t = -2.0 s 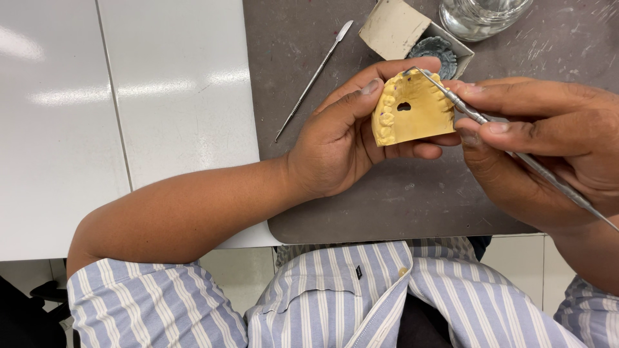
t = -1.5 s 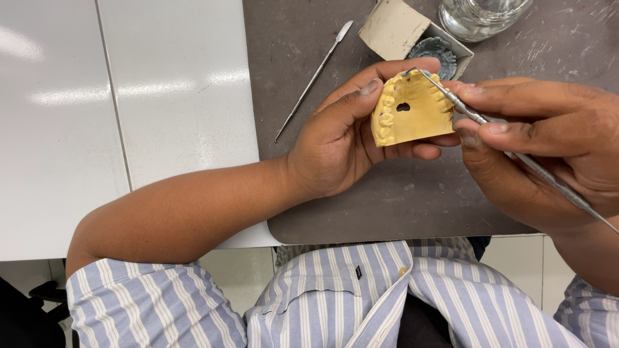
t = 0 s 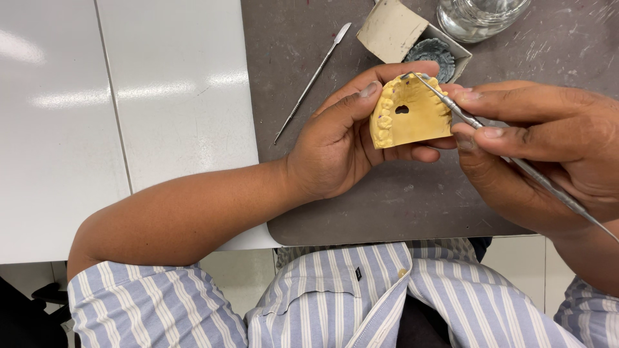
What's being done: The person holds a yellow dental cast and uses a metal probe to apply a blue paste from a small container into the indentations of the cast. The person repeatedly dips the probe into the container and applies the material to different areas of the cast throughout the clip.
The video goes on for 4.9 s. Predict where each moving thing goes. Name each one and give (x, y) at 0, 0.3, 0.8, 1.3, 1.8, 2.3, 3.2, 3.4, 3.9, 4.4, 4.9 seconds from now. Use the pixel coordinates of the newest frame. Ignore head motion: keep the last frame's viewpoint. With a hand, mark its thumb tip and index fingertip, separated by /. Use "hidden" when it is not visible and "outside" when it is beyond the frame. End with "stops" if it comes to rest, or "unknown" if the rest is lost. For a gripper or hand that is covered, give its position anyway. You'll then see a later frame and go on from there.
yellow dental cast: (411, 112) (412, 112) (435, 139) (421, 128) (418, 125) (394, 86) (396, 123) (395, 125) (387, 108) (381, 86) (382, 87)
metal probe with bent tip: (522, 164) (526, 161) (590, 141) (564, 159) (565, 155) (574, 39) (532, 54) (524, 55) (528, 60) hidden hidden
left hand: (373, 82)/(426, 78) (375, 82)/(428, 77) (417, 167)/(409, 112) (428, 174)/(387, 121) (425, 168)/(384, 112) (402, 121)/(357, 70) (357, 93)/(419, 82) (357, 94)/(420, 85) (355, 66)/(418, 75) (347, 55)/(408, 51) (347, 53)/(409, 52)
right hand: (468, 137)/(475, 125) (467, 136)/(480, 123) (563, 150)/(570, 139) (546, 175)/(570, 164) (552, 170)/(578, 162) (508, 58)/(516, 56) (468, 51)/(478, 56) (462, 50)/(477, 59) (469, 58)/(481, 56) (568, 45)/(581, 41) (573, 45)/(588, 36)

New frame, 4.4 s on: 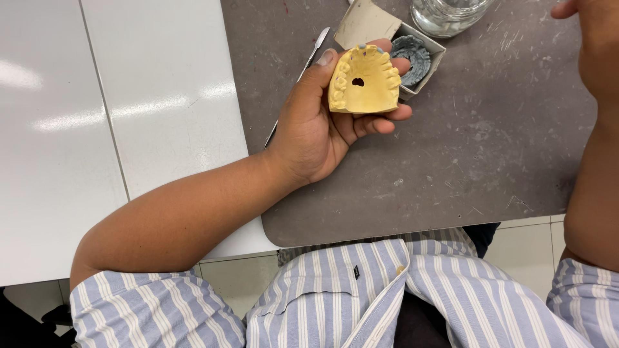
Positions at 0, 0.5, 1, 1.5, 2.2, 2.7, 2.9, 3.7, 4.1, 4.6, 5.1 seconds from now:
yellow dental cast: (365, 81) (365, 82) (387, 87) (402, 112) (402, 116) (402, 116) (403, 118) (403, 124) (403, 124) (382, 104) (374, 104)
metal probe with bent tip: hidden hidden hidden (519, 105) (509, 114) (513, 115) (517, 120) (511, 150) (511, 151) hidden hidden
left hand: (328, 53)/(388, 45) (328, 51)/(389, 46) (338, 60)/(401, 54) (352, 79)/(420, 76) (349, 84)/(418, 80) (351, 84)/(419, 80) (356, 87)/(419, 79) (359, 94)/(420, 87) (361, 94)/(422, 87) (339, 75)/(400, 67) (334, 75)/(392, 70)
right hand: (546, 26)/(558, 21) (551, 26)/(565, 16) (550, 24)/(564, 10) (487, 105)/(506, 81) (475, 112)/(496, 94) (478, 118)/(498, 98) (484, 126)/(507, 102) (464, 142)/(497, 130) (465, 144)/(497, 133) (546, 70)/(583, 52) (540, 58)/(570, 45)

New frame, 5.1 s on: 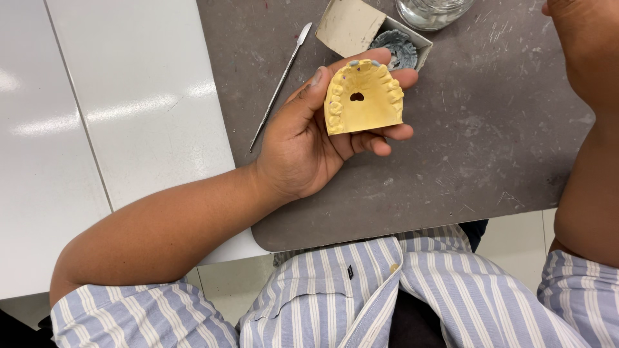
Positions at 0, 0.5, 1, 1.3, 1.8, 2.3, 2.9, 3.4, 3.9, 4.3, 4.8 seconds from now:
yellow dental cast: (364, 98) (350, 88) (342, 81) (342, 82) (345, 78) (347, 76) (373, 109) (381, 123) (381, 125) (382, 125) (389, 122)
metal probe with bent tip: hidden hidden (536, 53) (495, 62) (541, 55) outside (516, 146) (493, 167) (490, 169) (490, 170) (533, 140)
left hand: (320, 67)/(382, 60) (304, 63)/(368, 52) (292, 56)/(356, 44) (291, 57)/(355, 47) (296, 53)/(360, 44) (301, 53)/(363, 34) (327, 71)/(397, 72) (336, 84)/(404, 84) (336, 90)/(404, 88) (339, 92)/(404, 87) (341, 109)/(395, 85)
right hand: (535, 43)/(566, 28) (532, 35)/(558, 26) (464, 54)/(485, 48) (432, 56)/(449, 54) (476, 50)/(488, 56) (561, 4)/(544, 22) (470, 134)/(495, 119) (444, 152)/(460, 141) (440, 157)/(454, 145) (437, 158)/(454, 145) (504, 145)/(519, 126)

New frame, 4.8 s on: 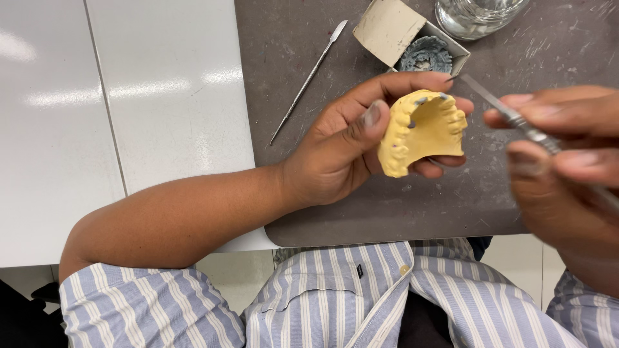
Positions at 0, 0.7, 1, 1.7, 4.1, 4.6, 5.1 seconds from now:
yellow dental cast: (422, 129) (404, 102) (401, 87) (413, 56) (348, 48) (365, 101) (380, 117)
metal probe with bent tip: (566, 159) (603, 105) outside (537, 49) hidden hidden hidden
left hand: (377, 111)/(430, 92) (409, 141)/(371, 87) (411, 119)/(369, 70) (411, 110)/(395, 4) (356, 74)/(352, 33) (382, 146)/(367, 80) (389, 162)/(374, 89)
right hand: (534, 162)/(553, 144) (573, 80)/(582, 54) (485, 118)/(516, 70) (434, 80)/(477, 27) unknown

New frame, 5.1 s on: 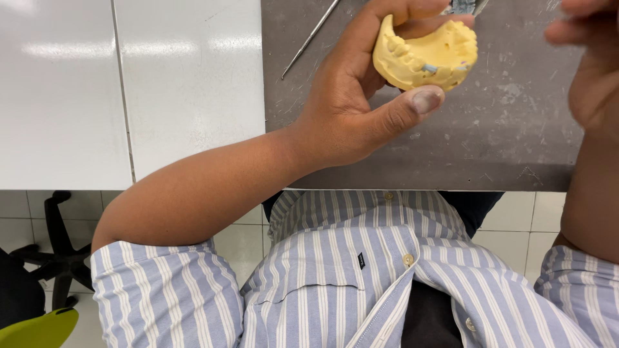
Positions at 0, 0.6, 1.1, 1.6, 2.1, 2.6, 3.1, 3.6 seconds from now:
yellow dental cast: (426, 56) (432, 95) (434, 94) stops
metal probe with bent tip: hidden (566, 106) (572, 107) (575, 108) (582, 105) (578, 112) stops
left hand: (428, 103)/(423, 28) (427, 140)/(440, 54) (425, 140)/(440, 55) (422, 139)/(437, 56) (428, 145)/(437, 56) (429, 144)/(441, 60) (425, 145)/(441, 62) (427, 143)/(444, 56)

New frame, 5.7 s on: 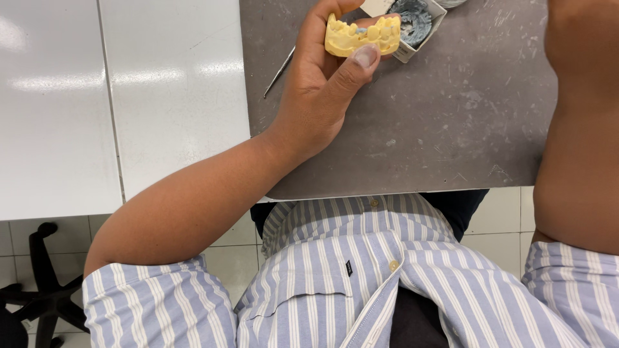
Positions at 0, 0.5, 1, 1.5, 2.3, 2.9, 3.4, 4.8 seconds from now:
yellow dental cast: (362, 37) (373, 48) (387, 53) (399, 72) (400, 76) (402, 78) stops
metal probe with bent tip: hidden hidden hidden (539, 77) (532, 88) (531, 90) (532, 93) (530, 97)
left hand: (364, 60)/(355, 15) (382, 74)/(369, 20) (399, 88)/(382, 24) (399, 117)/(390, 36) (401, 121)/(391, 47) (396, 128)/(393, 49) (401, 129)/(395, 52) (402, 129)/(391, 53)

